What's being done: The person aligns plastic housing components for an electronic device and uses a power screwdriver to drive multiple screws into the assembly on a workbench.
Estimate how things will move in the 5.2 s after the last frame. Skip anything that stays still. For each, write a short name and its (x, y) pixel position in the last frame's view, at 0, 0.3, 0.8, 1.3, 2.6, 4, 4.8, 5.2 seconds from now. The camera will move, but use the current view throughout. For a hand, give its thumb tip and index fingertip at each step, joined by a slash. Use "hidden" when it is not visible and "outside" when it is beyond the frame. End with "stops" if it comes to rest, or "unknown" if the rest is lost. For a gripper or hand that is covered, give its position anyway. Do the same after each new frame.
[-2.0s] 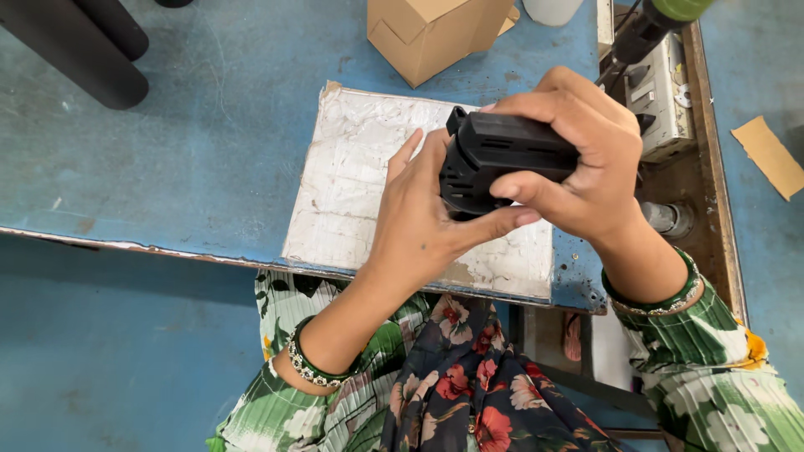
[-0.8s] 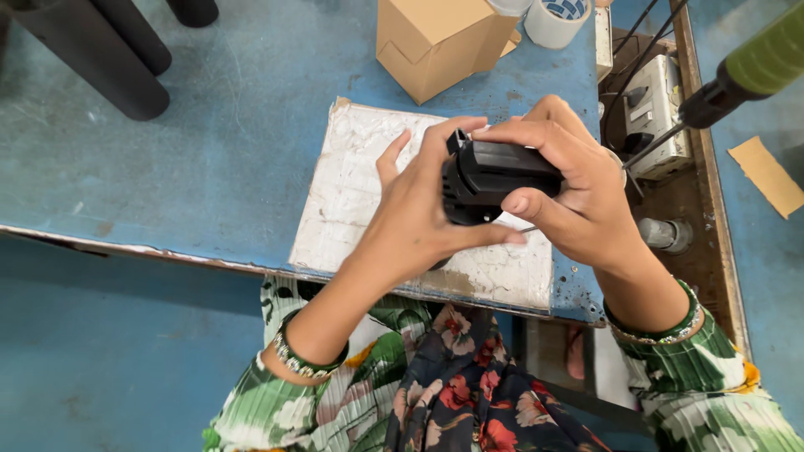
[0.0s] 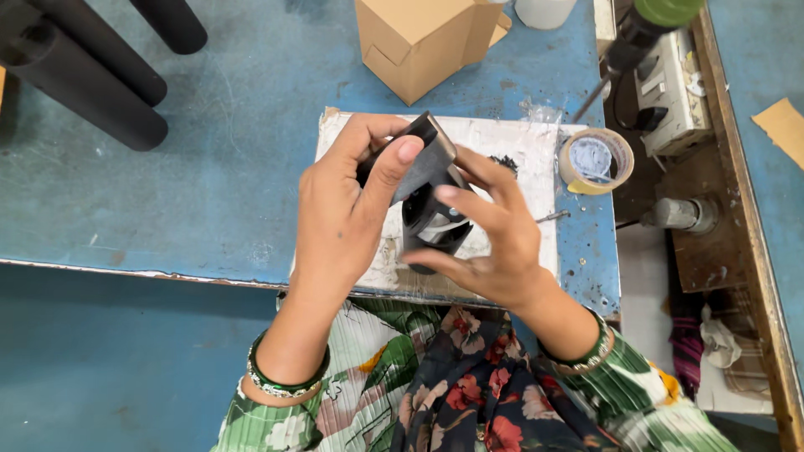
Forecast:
black plastic head housing: (408, 161) (436, 173) (440, 186) (441, 201) (436, 167) (443, 200) (457, 206) (455, 201)
black cylindrical housing tube: (433, 232) (437, 247) (445, 246) (466, 225) (439, 238) (444, 243) hidden hidden
left hand: (414, 138)/(410, 131) (449, 176)/(438, 113) (450, 180)/(439, 110) (436, 156)/(432, 145) (466, 201)/(455, 117) (442, 223)/(456, 164) (473, 240)/(495, 168) (463, 228)/(482, 177)
right hand: (405, 259)/(453, 186) (413, 247)/(460, 186) (415, 265)/(491, 152) (412, 238)/(462, 163) (453, 264)/(471, 172) (410, 270)/(442, 191) (423, 271)/(451, 196) (431, 268)/(461, 191)

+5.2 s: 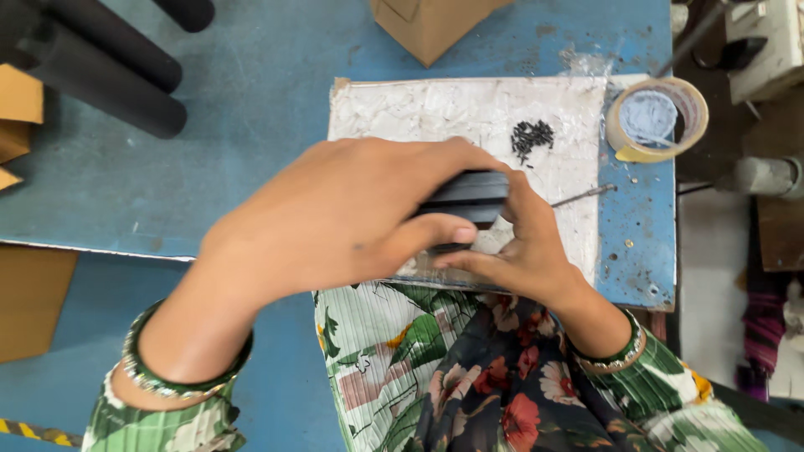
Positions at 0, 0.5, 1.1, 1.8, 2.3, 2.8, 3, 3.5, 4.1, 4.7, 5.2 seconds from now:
black plastic head housing: (455, 203) (478, 213) (455, 200) (463, 201) (449, 194) (468, 175) (483, 165) (503, 150) (474, 160) (465, 154) (433, 171)
black cylindrical housing tube: hidden hidden (411, 238) (417, 216) (444, 222) (428, 230) (419, 236) (436, 233) (439, 246) (429, 238) (426, 241)
left hand: (463, 237)/(488, 171) (480, 252)/(506, 169) (433, 292)/(396, 120) (444, 241)/(460, 175) (480, 262)/(453, 166) (446, 263)/(442, 160) (435, 247)/(439, 155) (440, 223)/(453, 183) (443, 210)/(433, 192) (435, 207)/(410, 156) (436, 196)/(409, 175)
right hand: (445, 263)/(477, 176) (449, 265)/(508, 161) (428, 259)/(462, 191) (419, 247)/(464, 196) (434, 221)/(415, 138) (444, 200)/(447, 127) (447, 191)/(463, 117) (464, 169)/(488, 100) (437, 181)/(451, 105) (424, 171)/(443, 107) (406, 200)/(404, 126)

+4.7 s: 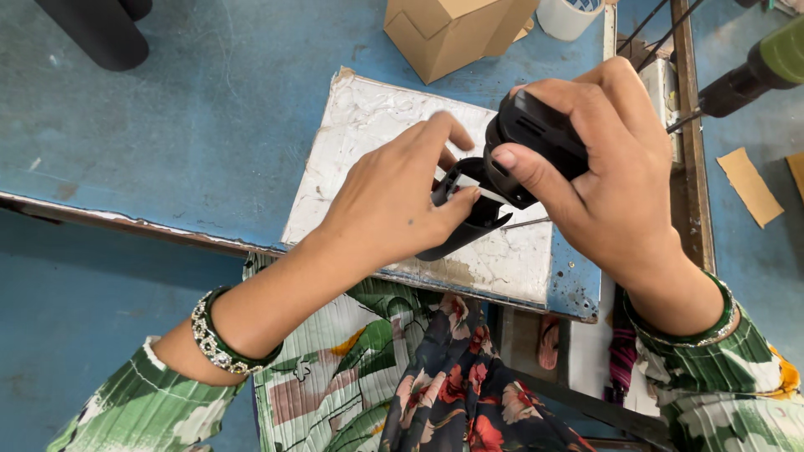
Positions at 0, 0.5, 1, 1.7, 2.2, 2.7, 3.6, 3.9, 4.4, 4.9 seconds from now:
black plastic head housing: (540, 143) (511, 151) (505, 144) (499, 148) (497, 153) (489, 172) (495, 197) (491, 198) (491, 185) (455, 198)
black cylindrical housing tube: (460, 222) (450, 226) (446, 224) (450, 224) (455, 226) (456, 230) (442, 227) (438, 221) (459, 218) (459, 218)
left hand: (473, 193)/(460, 144) (471, 185)/(447, 163) (465, 185)/(437, 164) (452, 183)/(435, 164) (440, 187)/(453, 146) (439, 191)/(449, 156) (487, 268)/(477, 160) (485, 260)/(472, 165) (507, 225)/(483, 160) (501, 246)/(487, 169)
right hand: (494, 153)/(534, 100) (472, 175)/(499, 107) (464, 174)/(489, 106) (462, 180)/(485, 107) (460, 191)/(480, 116) (463, 209)/(473, 131) (465, 236)/(467, 164) (463, 232)/(469, 163) (516, 191)/(478, 147) (526, 240)/(550, 193)

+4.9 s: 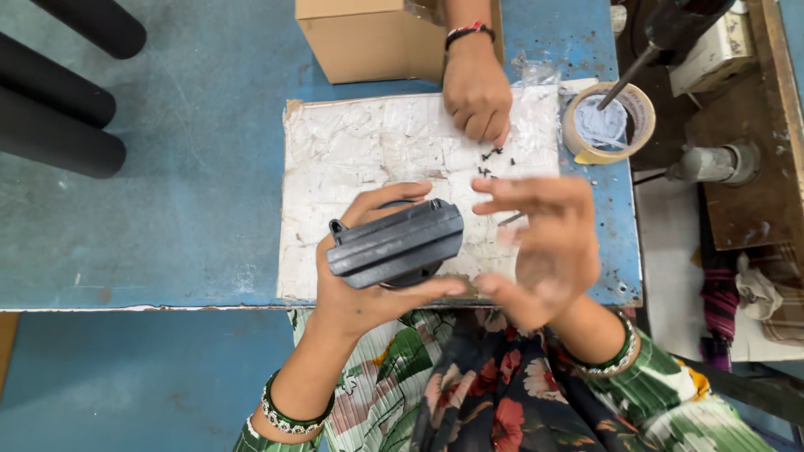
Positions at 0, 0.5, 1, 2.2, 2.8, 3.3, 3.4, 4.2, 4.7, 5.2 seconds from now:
black plastic head housing: (396, 245) (429, 251) (433, 245) (457, 222) (456, 227) (460, 222) stops
black cylindrical housing tube: (404, 266) (417, 220) (433, 211) (438, 246) (437, 247) (439, 244) (439, 244) (415, 244) stops
left hand: (461, 284)/(426, 203) (454, 292)/(422, 211) (464, 283)/(407, 212) (473, 257)/(434, 231) (471, 257)/(423, 238) (473, 257)/(427, 238) (473, 256)/(428, 239) (476, 255)/(420, 249) (474, 251)/(412, 252) (473, 250)/(419, 247)
right hand: (473, 287)/(490, 228) (431, 307)/(448, 269) (504, 245)/(511, 220) (551, 175)/(523, 155) (543, 177)/(522, 158) (527, 177)/(517, 160) (527, 175)/(512, 158) (484, 247)/(480, 237) (479, 253)/(483, 243) (480, 254)/(487, 240)

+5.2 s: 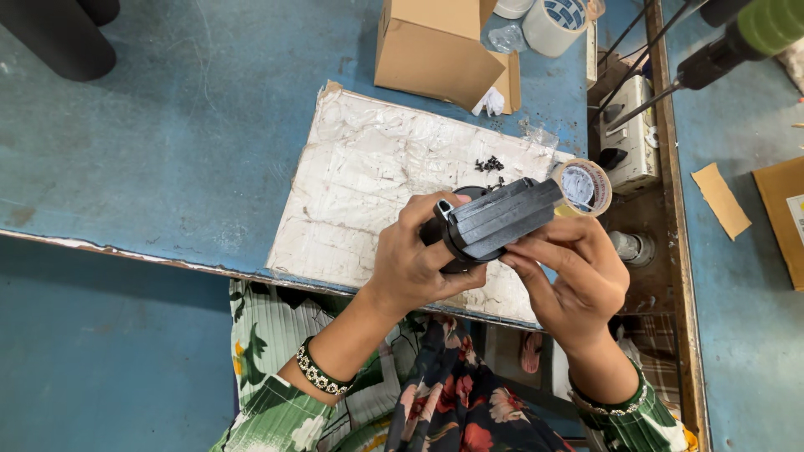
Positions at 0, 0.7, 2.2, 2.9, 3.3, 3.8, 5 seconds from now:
black plastic head housing: (500, 220) (501, 220) (511, 218) (517, 219) (514, 220) (498, 210) (428, 189)
black cylindrical housing tube: (445, 235) (445, 236) (449, 233) (450, 233) (449, 235) (470, 245) (426, 227)
green and black power screwdriver: (714, 62) (714, 62) (705, 214) (687, 214) (664, 216) (743, 221) hidden
left hand: (484, 255)/(470, 231) (485, 255)/(469, 235) (486, 254)/(475, 238) (493, 262)/(476, 241) (490, 258)/(478, 238) (508, 252)/(462, 207) (448, 250)/(408, 193)
right hand: (503, 254)/(520, 240) (503, 253)/(520, 247) outside/(757, 208) (775, 134)/(724, 183) (781, 135)/(768, 180) (753, 143)/(743, 161) (508, 185)/(513, 178)

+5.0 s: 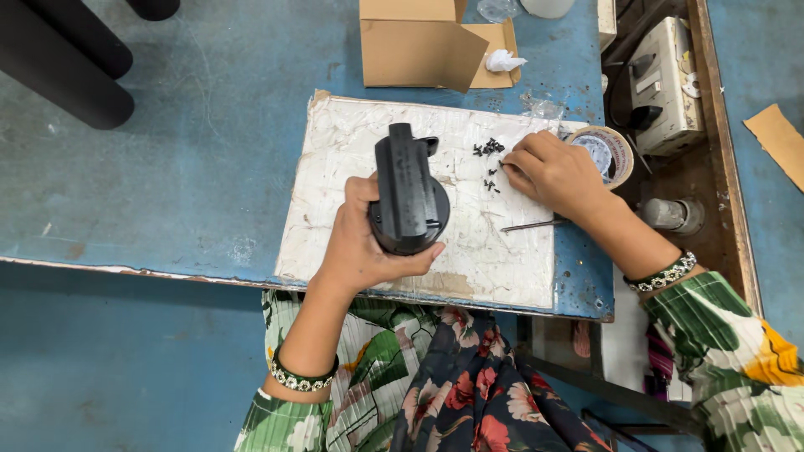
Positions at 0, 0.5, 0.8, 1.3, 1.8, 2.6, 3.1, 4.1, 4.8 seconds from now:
black plastic head housing: (407, 188) (406, 188) (413, 186) (424, 181) (421, 181) (421, 179) (423, 181) stops
green and black power screwdriver: hidden (669, 152) (669, 152) (669, 152) (669, 152) outside (685, 137) (576, 149) (568, 150)
small black screw: (500, 164) (483, 220) (439, 223) hidden hidden hidden hidden hidden hidden
right hand: (507, 171)/(511, 162) (498, 213)/(496, 207) (465, 223)/(463, 214) (459, 218)/(453, 204) (448, 225)/(449, 216) outside (732, 177)/outside (635, 192)/(711, 135) (675, 148)/(713, 115)

